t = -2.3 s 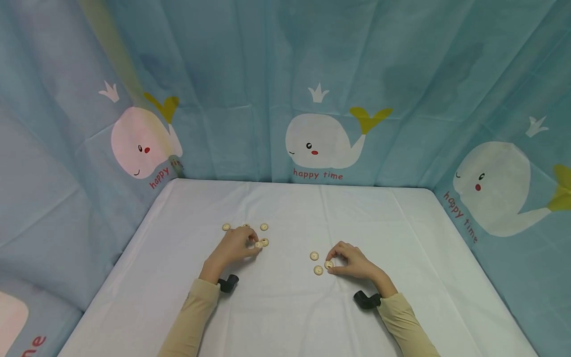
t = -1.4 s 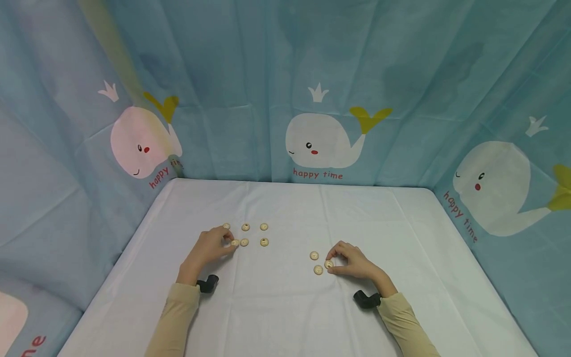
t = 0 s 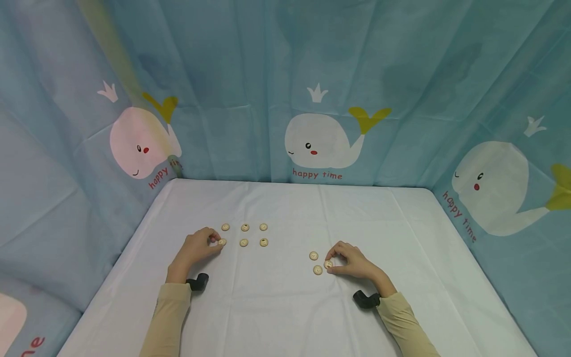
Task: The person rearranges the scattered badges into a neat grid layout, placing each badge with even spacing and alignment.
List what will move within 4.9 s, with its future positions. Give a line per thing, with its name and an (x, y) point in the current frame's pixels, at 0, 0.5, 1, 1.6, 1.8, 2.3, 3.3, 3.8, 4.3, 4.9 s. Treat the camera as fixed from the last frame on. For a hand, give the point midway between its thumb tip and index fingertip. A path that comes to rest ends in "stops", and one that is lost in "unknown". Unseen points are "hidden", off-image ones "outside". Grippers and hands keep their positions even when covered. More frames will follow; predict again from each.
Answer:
left hand: (212, 245) (216, 242) (227, 242) (246, 241) (256, 243) (275, 245) (305, 256) stops

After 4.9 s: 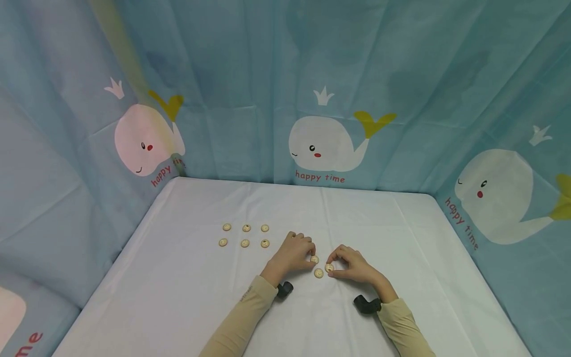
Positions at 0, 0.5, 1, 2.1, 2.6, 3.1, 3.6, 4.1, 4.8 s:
small round gold badge: (315, 259) (313, 259) (304, 258) (269, 261) (265, 262) stops
left hand: (309, 262) (307, 262) (297, 260) (262, 264) (258, 265) (265, 264) (286, 266) (304, 270) (315, 276)

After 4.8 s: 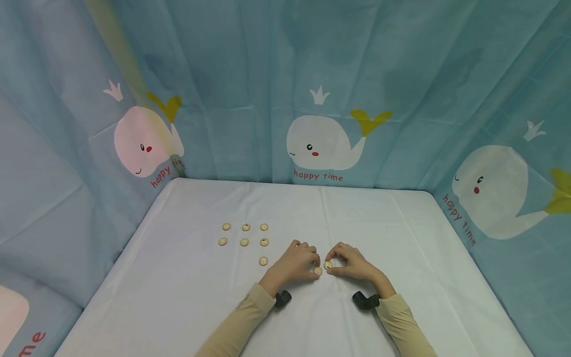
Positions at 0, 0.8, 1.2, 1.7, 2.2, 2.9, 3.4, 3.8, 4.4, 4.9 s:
small round gold badge: (318, 271) (315, 270) (306, 267) (295, 265) (282, 261) (262, 259) (248, 259) (235, 259) (221, 260) (217, 259)
left hand: (314, 274) (310, 273) (301, 270) (289, 266) (277, 263) (256, 261) (242, 263) (228, 263) (213, 263) (210, 263)

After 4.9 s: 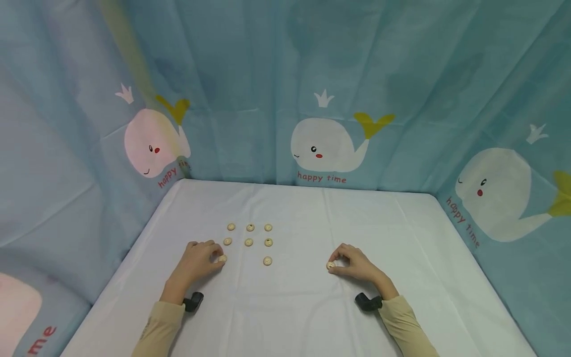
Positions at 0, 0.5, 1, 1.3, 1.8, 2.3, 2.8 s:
small round gold badge: (330, 265) (314, 263) (287, 262) (276, 261) (259, 259) (251, 259) (246, 259)
right hand: (325, 269) (308, 268) (282, 267) (269, 265) (252, 264) (243, 262) (238, 262)

